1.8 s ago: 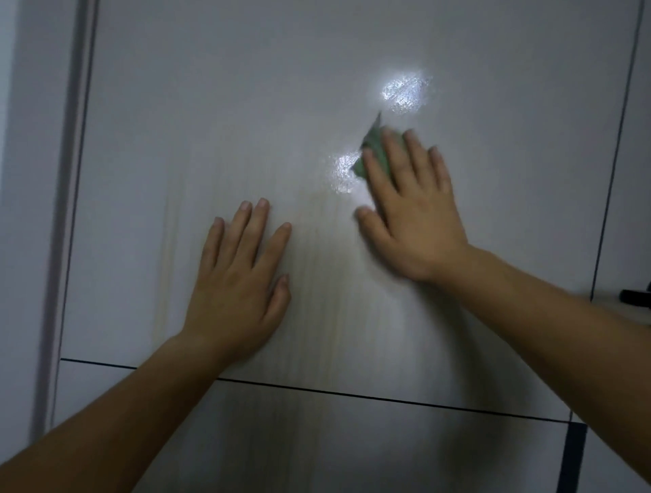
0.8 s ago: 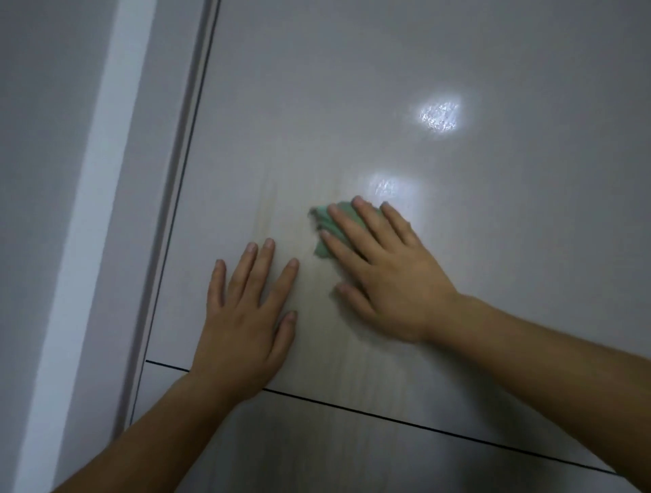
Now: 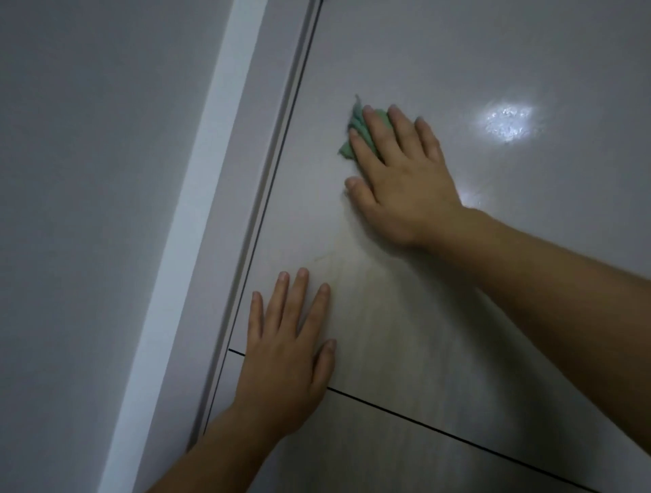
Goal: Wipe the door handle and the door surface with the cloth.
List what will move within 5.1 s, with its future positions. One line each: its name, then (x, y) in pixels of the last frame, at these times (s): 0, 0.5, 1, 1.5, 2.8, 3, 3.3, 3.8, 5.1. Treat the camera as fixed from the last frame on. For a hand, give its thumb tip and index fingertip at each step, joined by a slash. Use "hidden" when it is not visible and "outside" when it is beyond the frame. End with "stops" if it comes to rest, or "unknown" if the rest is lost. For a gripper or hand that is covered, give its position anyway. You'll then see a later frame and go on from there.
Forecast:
green and pink cloth: (367, 133) (295, 188) (353, 255) (472, 219) outside outside outside outside (444, 324)
left hand: (329, 340)/(324, 285) (316, 367)/(313, 309) (314, 378)/(308, 321) (367, 377)/(365, 318) (560, 472)/(561, 397) outside/(621, 432) outside outside (347, 441)/(330, 384)
right hand: (350, 176)/(354, 129) (288, 231)/(280, 187) (365, 295)/(342, 252) (466, 270)/(459, 217) outside outside/(650, 461) outside outside (441, 376)/(439, 321)

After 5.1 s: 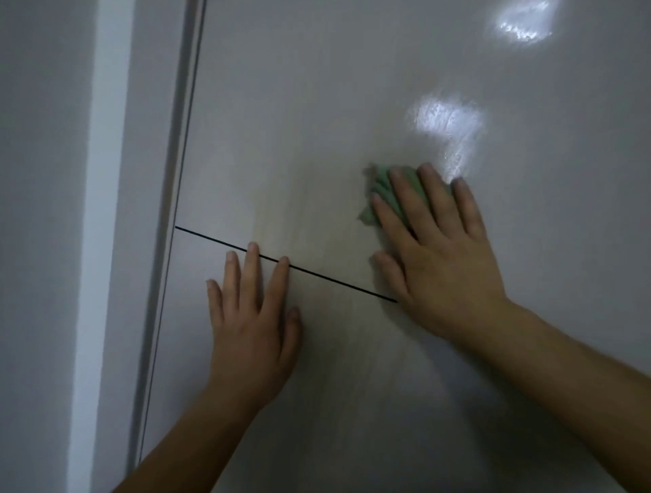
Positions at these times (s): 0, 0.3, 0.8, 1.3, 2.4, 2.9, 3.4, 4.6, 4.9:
green and pink cloth: (393, 193) (311, 257) (216, 192) (423, 274) outside outside (625, 404) (219, 278) (227, 332)
left hand: (292, 307)/(279, 260) (264, 314)/(246, 264) (268, 316)/(246, 267) (322, 336)/(308, 279) (542, 479)/(556, 417) (548, 475)/(563, 415) (433, 408)/(421, 342) (247, 414)/(223, 363) (247, 417)/(224, 371)
right hand: (384, 246)/(387, 191) (323, 298)/(301, 250) (238, 234)/(218, 197) (415, 317)/(413, 265) outside outside (578, 424)/(624, 391) (235, 319)/(216, 277) (241, 366)/(218, 330)

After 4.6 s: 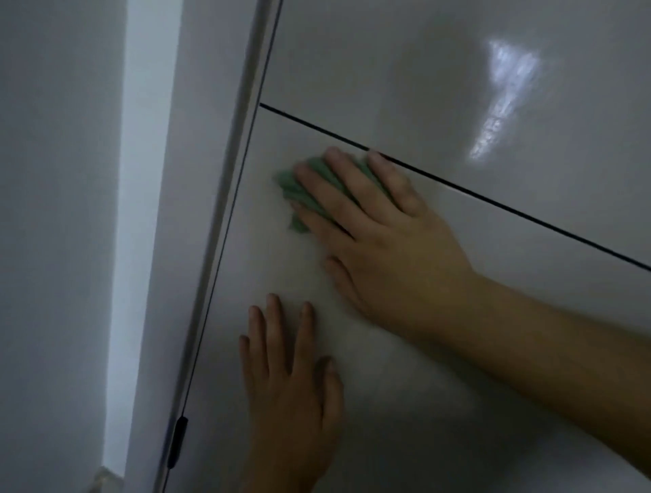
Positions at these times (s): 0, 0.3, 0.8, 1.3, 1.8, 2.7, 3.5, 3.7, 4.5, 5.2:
green and pink cloth: (317, 189) (316, 263) (308, 250) (273, 192) (246, 319) (375, 367) (260, 348) (372, 320) (526, 333) (460, 418)
left hand: (329, 363)/(305, 302) (328, 367)/(303, 311) (340, 380)/(305, 346) (345, 400)/(307, 369) (357, 429)/(316, 392) (354, 438)/(317, 395) (360, 462)/(319, 417) (362, 462)/(323, 414) (377, 453)/(317, 407) (395, 451)/(348, 404)
right hand: (335, 248)/(312, 189) (334, 308)/(304, 260) (323, 302)/(302, 243) (268, 259)/(254, 183) (259, 379)/(236, 321) (389, 416)/(360, 364) (277, 407)/(259, 349) (376, 378)/(360, 322) (516, 386)/(515, 326) (468, 467)/(446, 413)

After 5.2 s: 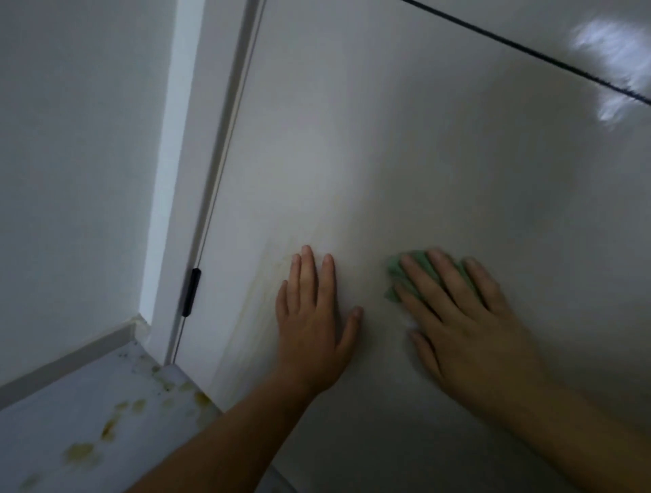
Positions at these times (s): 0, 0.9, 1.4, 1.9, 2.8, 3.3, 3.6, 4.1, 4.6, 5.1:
green and pink cloth: (419, 275) (266, 232) (256, 227) (298, 266) (247, 240) (243, 248) (232, 257) (250, 273) (227, 270) (221, 332)
left hand: (357, 307)/(322, 255) (295, 305)/(262, 264) (285, 316)/(259, 272) (291, 318)/(263, 271) (281, 291)/(254, 251) (262, 275)/(242, 252) (253, 273)/(223, 250) (274, 288)/(247, 261) (252, 286)/(228, 260) (244, 341)/(220, 323)
right hand: (416, 320)/(406, 268) (277, 268)/(263, 231) (259, 263)/(254, 223) (305, 304)/(297, 265) (231, 256)/(240, 218) (283, 267)/(284, 231) (296, 285)/(284, 244) (283, 298)/(264, 237) (290, 314)/(275, 256) (293, 314)/(281, 270)

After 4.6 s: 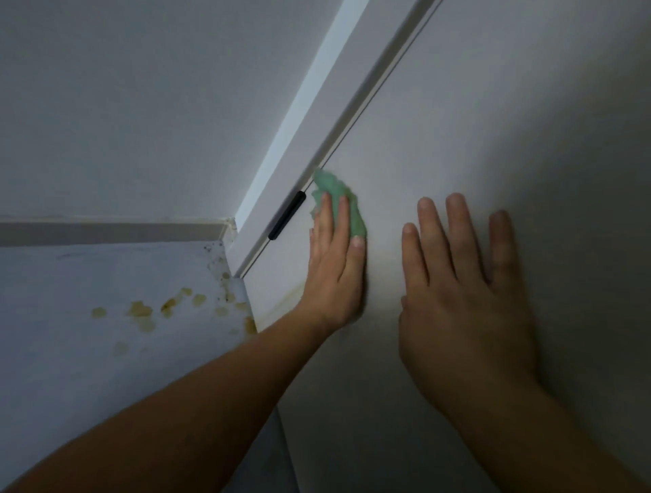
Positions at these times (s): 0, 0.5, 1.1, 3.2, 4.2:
green and pink cloth: (338, 203) (298, 273) (261, 314) (411, 240) (533, 365)
left hand: (357, 236)/(344, 193) (315, 295)/(301, 263) (281, 323)/(263, 306) (457, 290)/(426, 222) (529, 432)/(576, 367)
right hand: (395, 292)/(417, 204) (394, 295)/(404, 231) (347, 305)/(362, 248) (637, 468)/(644, 381) outside

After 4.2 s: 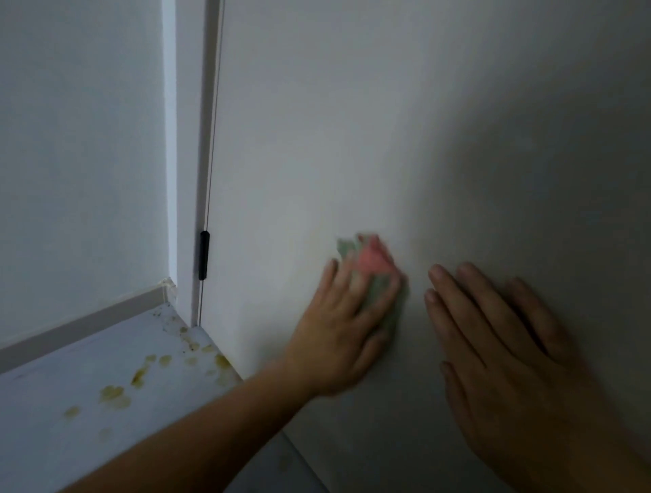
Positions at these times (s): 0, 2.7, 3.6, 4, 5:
green and pink cloth: (370, 276) (439, 310) (478, 337) (423, 412) hidden
left hand: (385, 319)/(392, 265) (468, 374)/(460, 301) (499, 398)/(508, 328) (457, 466)/(441, 399) unknown
right hand: (458, 351)/(444, 280) (580, 421)/(586, 338) (604, 399)/(622, 316) (499, 415)/(495, 346) unknown

